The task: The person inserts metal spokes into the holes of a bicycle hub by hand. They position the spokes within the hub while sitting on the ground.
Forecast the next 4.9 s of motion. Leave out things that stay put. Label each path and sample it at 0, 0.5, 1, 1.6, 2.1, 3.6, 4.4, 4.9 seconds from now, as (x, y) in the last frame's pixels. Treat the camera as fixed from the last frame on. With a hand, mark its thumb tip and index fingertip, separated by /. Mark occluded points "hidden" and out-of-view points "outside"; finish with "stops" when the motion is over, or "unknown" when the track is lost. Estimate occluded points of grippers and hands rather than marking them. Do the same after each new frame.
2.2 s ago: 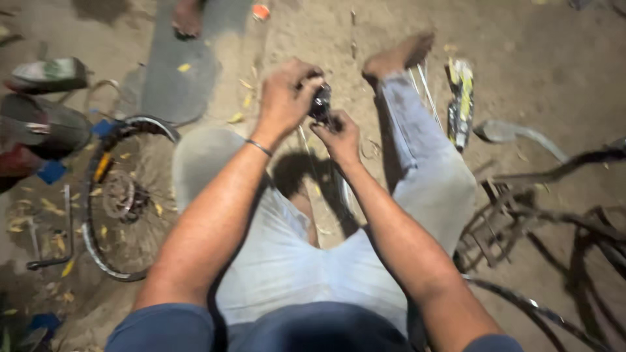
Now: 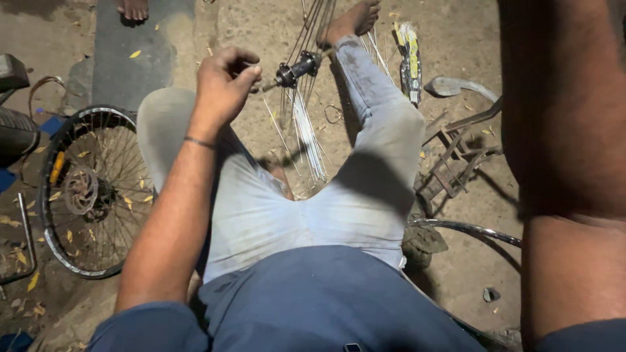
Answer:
black bicycle hub with spokes: (297, 69) (298, 125) (264, 117) (213, 38) (231, 57) outside (239, 3) (240, 12)
left hand: (258, 64)/(257, 60) (298, 127)/(301, 142) (265, 164)/(270, 148) (225, 81)/(225, 74) (237, 74)/(239, 69) (232, 75)/(235, 67) stops

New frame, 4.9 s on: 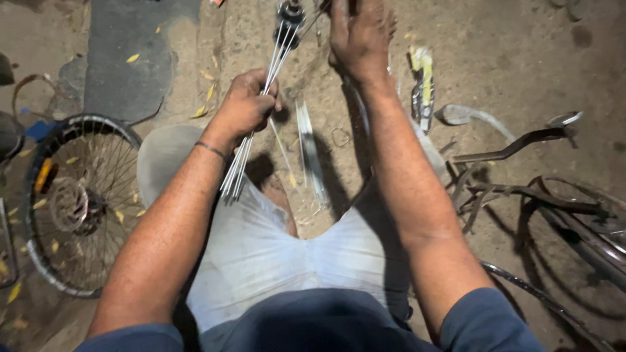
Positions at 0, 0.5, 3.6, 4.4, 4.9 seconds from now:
black bicycle hub with spokes: (287, 33) (291, 34) (289, 33) (282, 81) (280, 44)
left hand: (271, 100)/(275, 92) (273, 101)/(277, 92) (276, 96)/(280, 88) (283, 95)/(287, 88) (271, 98)/(274, 91)
right hand: outside outside/(348, 6) (331, 23)/(341, 18) (317, 161)/(324, 153) (331, 110)/(342, 89)

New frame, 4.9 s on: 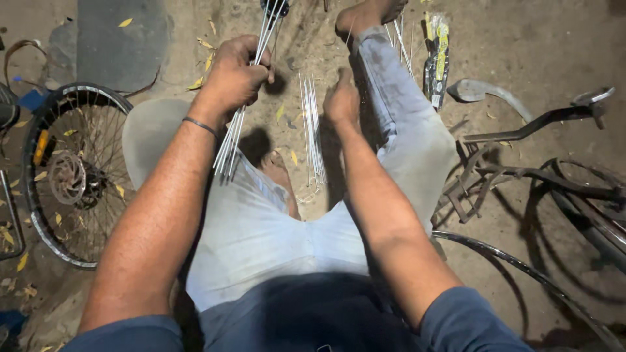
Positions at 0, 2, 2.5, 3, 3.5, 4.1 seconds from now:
black bicycle hub with spokes: (273, 10) (284, 8) (299, 6) (311, 24) (294, 5) outside
left hand: (263, 72)/(266, 65) (271, 76)/(273, 72) (278, 83)/(284, 74) (294, 102)/(303, 96) (299, 84)/(287, 87) (291, 72)/(278, 76)

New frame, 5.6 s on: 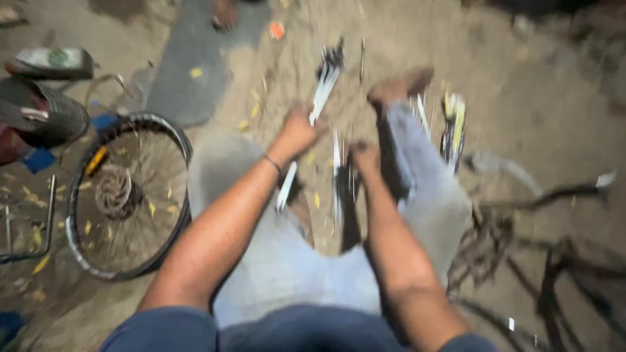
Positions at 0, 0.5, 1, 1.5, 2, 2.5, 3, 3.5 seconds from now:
black bicycle hub with spokes: (330, 66) (335, 73) (348, 73) (349, 74) (349, 76) (352, 76) (355, 76) (357, 81)
small bunch of metal spokes: (352, 176) (414, 75) (407, 71) (407, 69) (406, 72) (382, 62) hidden hidden
left hand: (324, 122)/(316, 116) (327, 125)/(318, 125) (332, 127)/(322, 124) (334, 128)/(323, 125) (331, 130)/(321, 126) (330, 131)/(321, 128) (334, 134)/(324, 129) (333, 136)/(323, 131)
right hand: (351, 147)/(348, 143) (408, 89)/(409, 82) (440, 56)/(446, 53) (442, 52)/(435, 54) (441, 55)/(440, 56) (392, 62)/(398, 53) unknown

